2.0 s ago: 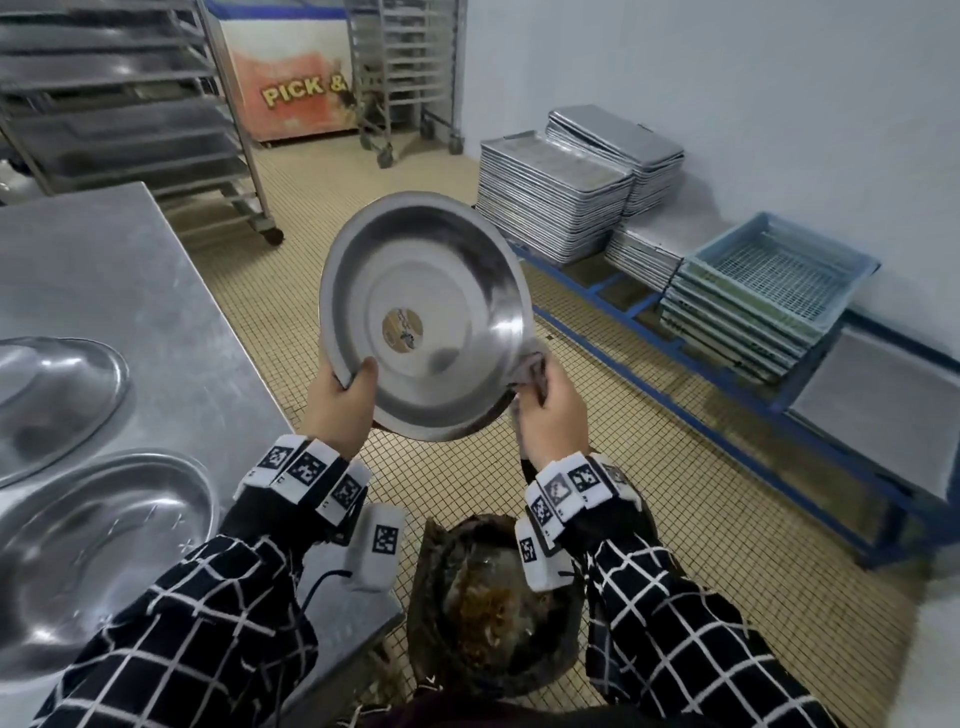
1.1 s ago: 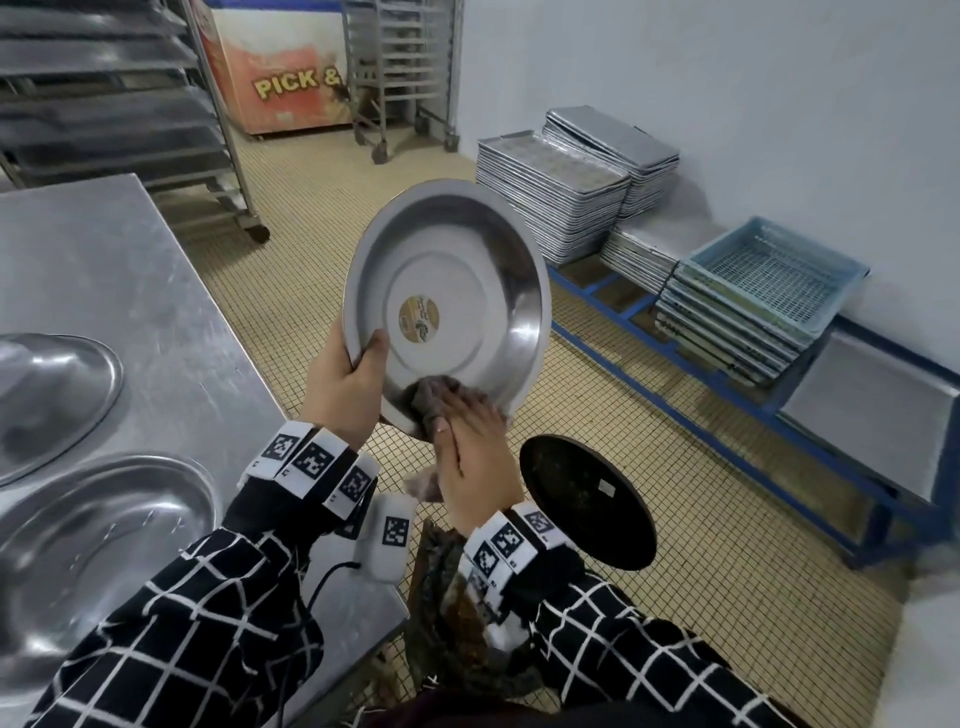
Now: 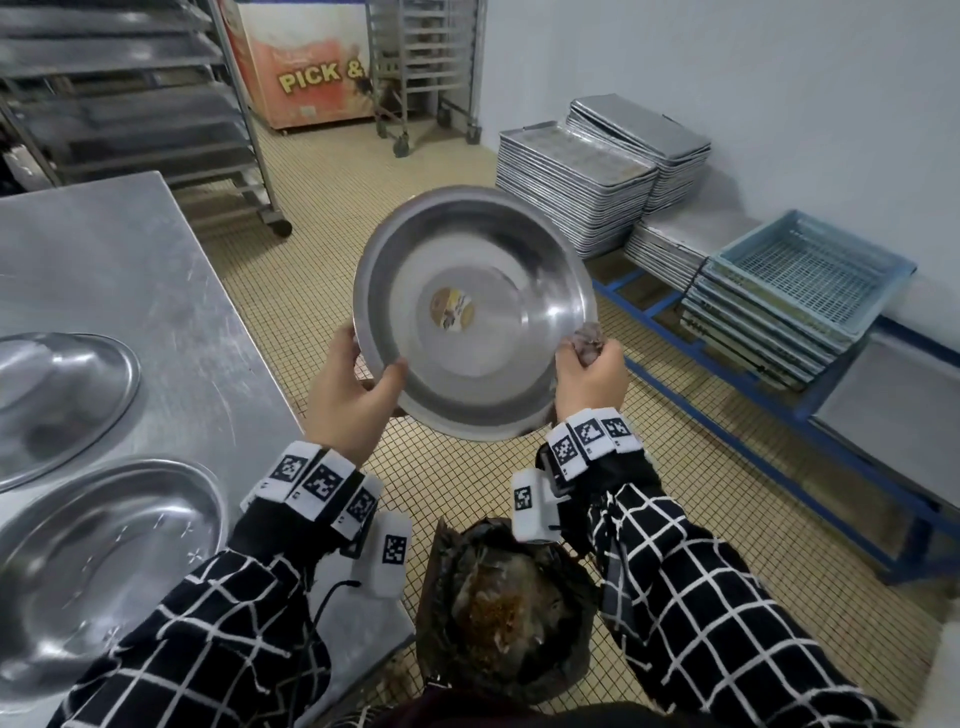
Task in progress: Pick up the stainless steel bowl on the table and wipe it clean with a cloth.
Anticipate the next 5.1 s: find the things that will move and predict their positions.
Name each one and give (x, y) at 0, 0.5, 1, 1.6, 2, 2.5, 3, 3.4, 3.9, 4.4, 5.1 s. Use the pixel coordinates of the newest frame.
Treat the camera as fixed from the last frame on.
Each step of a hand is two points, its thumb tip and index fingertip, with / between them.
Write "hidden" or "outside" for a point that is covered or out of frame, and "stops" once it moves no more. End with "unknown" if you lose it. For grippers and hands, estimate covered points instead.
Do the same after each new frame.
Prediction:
steel bowl with round sticker: (474, 312) (424, 301) (488, 329) (530, 321) (528, 381) (524, 285) (496, 346) (510, 363) (502, 354) (523, 372) (529, 375)
gray cloth: (585, 344) (549, 389) (497, 390) (577, 366) (628, 325) (631, 339) (579, 383) (553, 395) (546, 403) (605, 310) (628, 305)
left hand: (410, 361)/(387, 327) (377, 364)/(376, 344) (423, 349)/(429, 329) (460, 352)/(466, 333) (458, 384)/(462, 378) (515, 377)/(494, 349) (437, 384)/(445, 386) (439, 385)/(454, 382) (437, 386)/(445, 387) (458, 395)/(461, 394) (450, 370)/(448, 383)
right hand: (564, 339)/(577, 345) (550, 361)/(553, 371) (500, 417)/(494, 382) (575, 396)/(574, 360) (611, 336)/(620, 316) (614, 332)/(621, 338) (557, 389)/(550, 396) (553, 434)/(544, 402) (547, 440)/(536, 402) (598, 322)/(604, 321) (617, 311)/(620, 319)

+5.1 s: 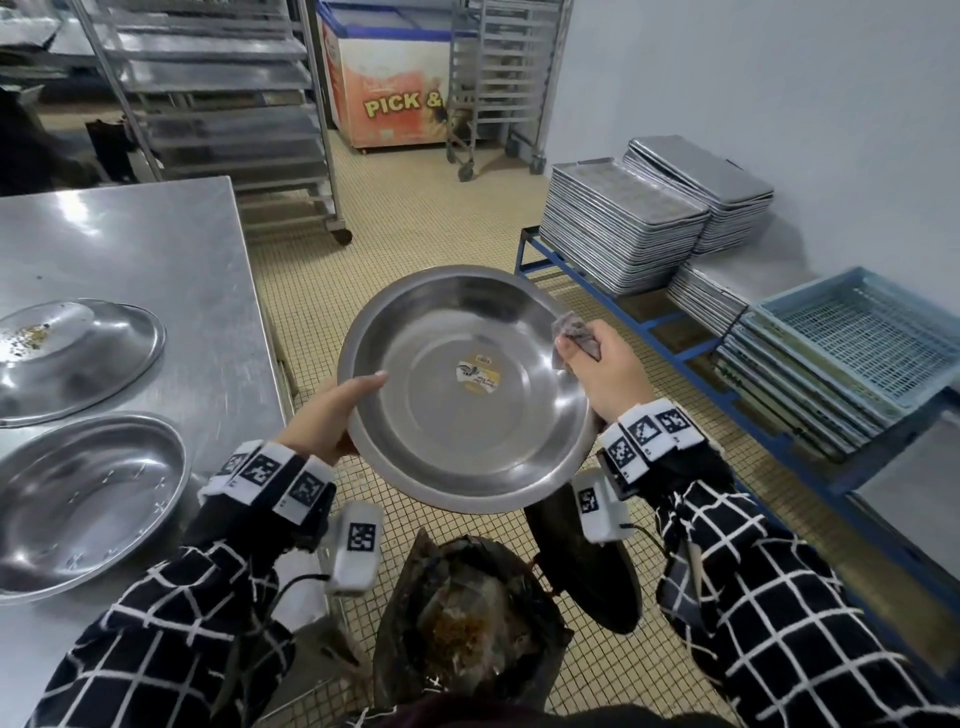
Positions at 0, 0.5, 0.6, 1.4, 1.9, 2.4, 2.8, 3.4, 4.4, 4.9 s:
steel bowl with round sticker: (468, 387) (457, 347) (462, 342) (458, 337) (458, 330) (458, 350) (469, 293) (479, 366) (149, 457) outside
gray cloth: (574, 333) (578, 368) (583, 359) (576, 352) (582, 348) (589, 314) (586, 332) (600, 324) (312, 411) outside
left hand: (388, 370)/(396, 384) (378, 355)/(378, 360) (384, 357)/(388, 356) (400, 365)/(427, 382) (398, 360)/(422, 377) (358, 331)/(394, 336) (404, 333)/(430, 341) (390, 355)/(409, 369) outside/(17, 519) outside
right hand: (563, 338)/(566, 346) (566, 354)/(568, 363) (571, 349)/(571, 357) (564, 347)/(565, 351) (569, 345)/(575, 351) (575, 318)/(572, 318) (575, 323)/(584, 330) (593, 323)/(588, 329) (289, 422)/(305, 414) outside

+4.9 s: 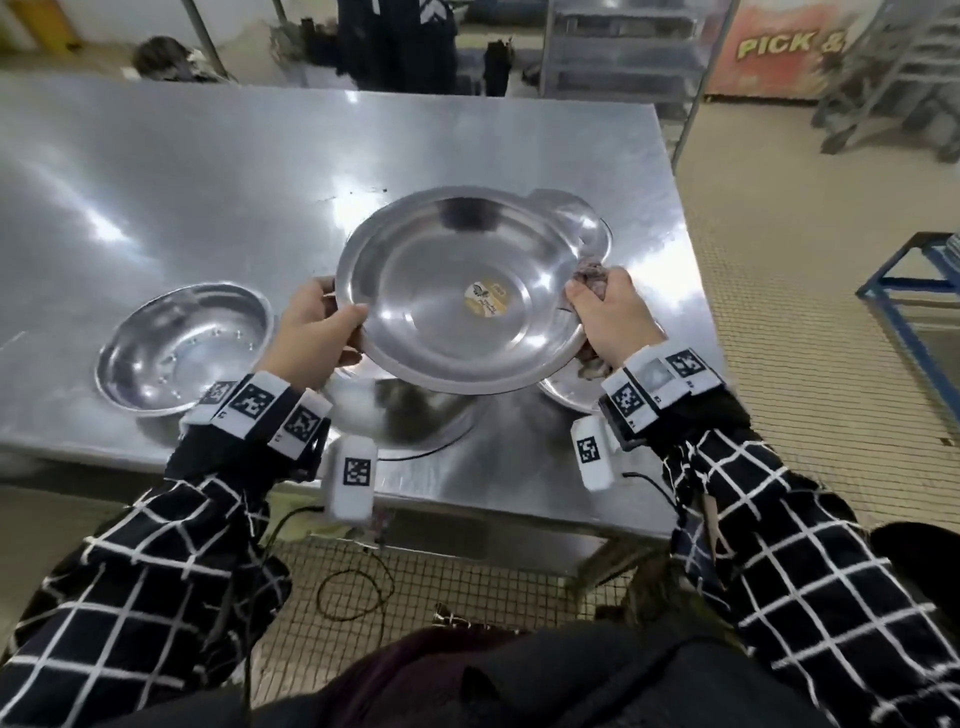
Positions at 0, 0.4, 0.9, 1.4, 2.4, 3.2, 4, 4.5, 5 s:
steel bowl with round sticker: (462, 290) (361, 251) (329, 232) (297, 235) (306, 242) stops
gray cloth: (590, 282) (445, 209) (395, 192) (346, 188) (404, 152) (594, 212) (668, 218) (672, 197) (732, 137)
steel bowl with crumb-soiled base: (574, 224) (574, 224) (574, 224) (574, 224) (574, 224) (543, 234) (609, 247) (607, 219) (628, 170)
left hand: (358, 305)/(353, 289) (271, 287)/(258, 272) (258, 257)/(242, 249) (231, 258)/(216, 250) (316, 202)/(304, 190) (517, 224)/(497, 228) (589, 226)/(561, 234) (592, 174)/(556, 194) (581, 129)/(576, 145)
right hand: (567, 274)/(578, 276) (438, 215)/(453, 217) (386, 198)/(401, 198) (341, 195)/(350, 199) (408, 151)/(411, 158) (596, 205)/(600, 223) (668, 218)/(665, 229) (671, 191)/(662, 204) (739, 125)/(723, 175)

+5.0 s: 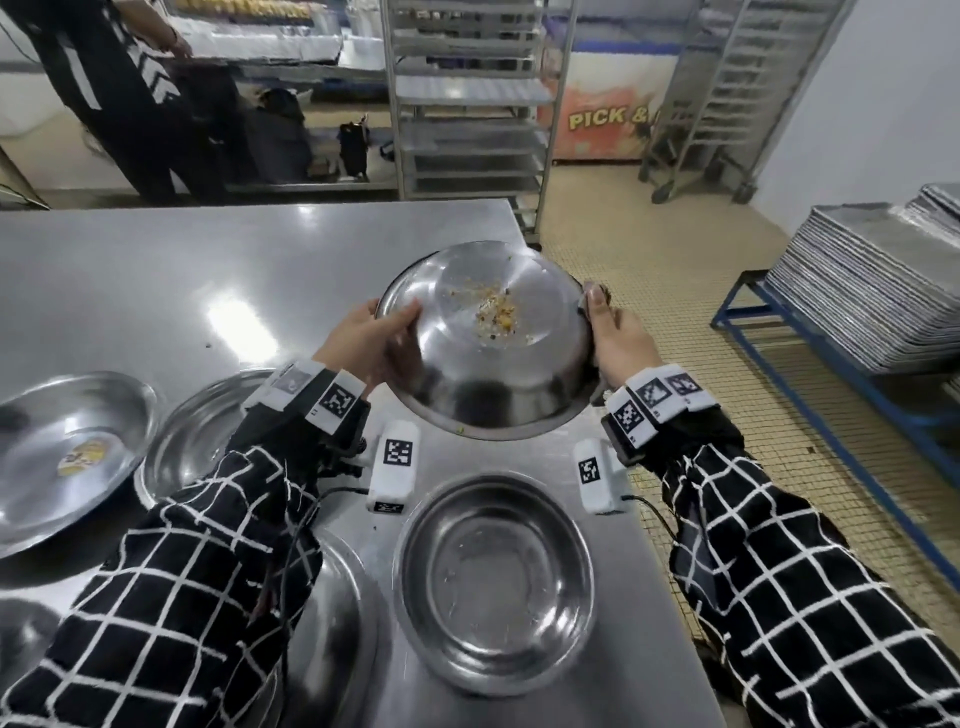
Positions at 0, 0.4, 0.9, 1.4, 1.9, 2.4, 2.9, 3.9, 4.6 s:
gray cloth: (594, 299) (760, 450) outside outside outside outside (936, 614) outside outside
steel bowl with crumb-soiled base: (489, 339) (591, 513) outside outside outside outside outside outside outside
left hand: (422, 307)/(422, 317) (514, 410)/(506, 422) (830, 584)/(796, 572) (836, 539)/(859, 573) (777, 517)/(805, 547) (761, 516)/(783, 534) (782, 505)/(813, 516) (874, 506)/(909, 528) (903, 510)/(920, 528)
right hand: (599, 291)/(594, 334) (793, 459)/(762, 478) outside outside outside outside outside/(939, 590) outside outside

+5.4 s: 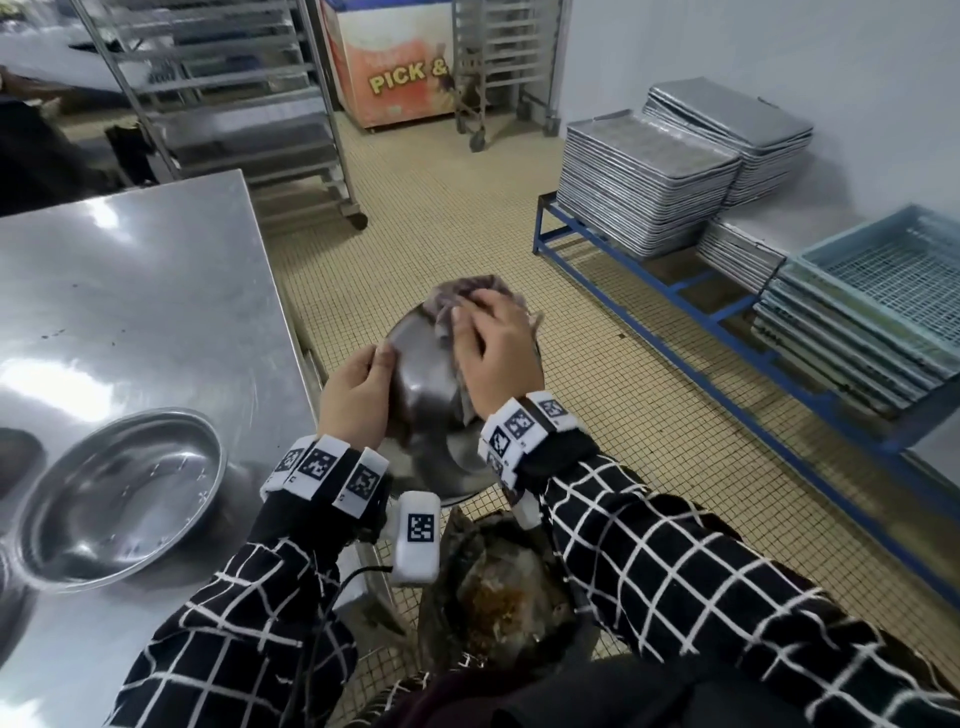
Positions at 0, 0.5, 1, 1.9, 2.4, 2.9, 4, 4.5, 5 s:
gray cloth: (471, 297) (458, 298) (512, 352) (552, 356) (546, 324) (524, 337) (502, 305) (576, 340) (554, 331)
steel bowl with crumb-soiled base: (442, 398) (439, 394) (437, 386) (482, 426) (480, 435) (466, 395) (464, 381) (476, 372) (487, 405)
left hand: (387, 341)/(405, 364) (383, 335)/(402, 356) (363, 340)/(383, 359) (398, 380)/(401, 361) (421, 359)/(426, 381) (402, 327)/(410, 359) (413, 326)/(421, 355) (380, 327)/(396, 355) (416, 349)/(415, 319)
right hand: (468, 311)/(468, 314) (422, 345)/(417, 311) (510, 335)/(501, 327) (560, 354)/(549, 367) (544, 336)/(547, 328) (523, 342)/(519, 342) (491, 347)/(488, 324) (574, 347)/(575, 343) (554, 329)/(543, 331)

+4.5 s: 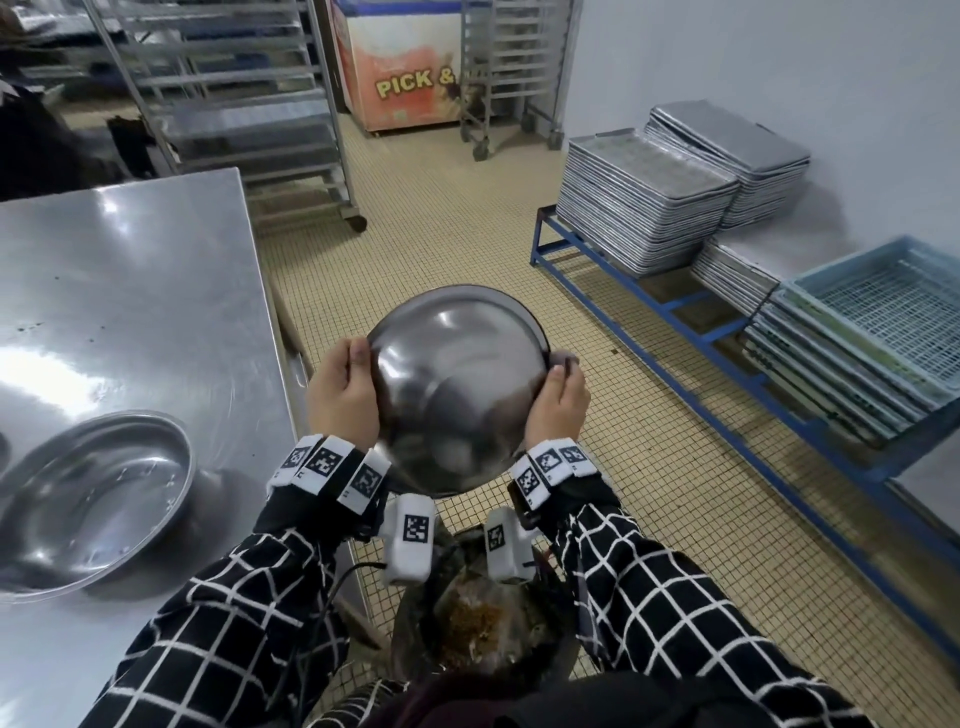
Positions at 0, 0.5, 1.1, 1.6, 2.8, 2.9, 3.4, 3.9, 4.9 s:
gray cloth: (561, 360) (539, 351) (470, 324) (535, 327) (557, 348) (537, 346) (486, 331) (522, 345) (546, 347)
steel bowl with crumb-soiled base: (458, 389) (467, 423) (449, 427) (455, 379) (473, 418) (477, 430) (463, 431) (455, 400) (492, 432)
left hand: (359, 340)/(374, 368) (395, 364)/(396, 333) (396, 349)/(397, 379) (377, 318)/(387, 361) (400, 355)/(409, 351) (420, 365)/(429, 373) (416, 340)/(424, 371) (404, 340)/(412, 375) (453, 369)/(452, 365)
right hand: (558, 367)/(560, 363) (538, 348)/(528, 350) (473, 351)/(472, 341) (532, 335)/(523, 335) (559, 346)/(549, 362) (539, 345)/(531, 355) (449, 378)/(453, 349) (504, 353)/(503, 343) (547, 342)/(538, 352)

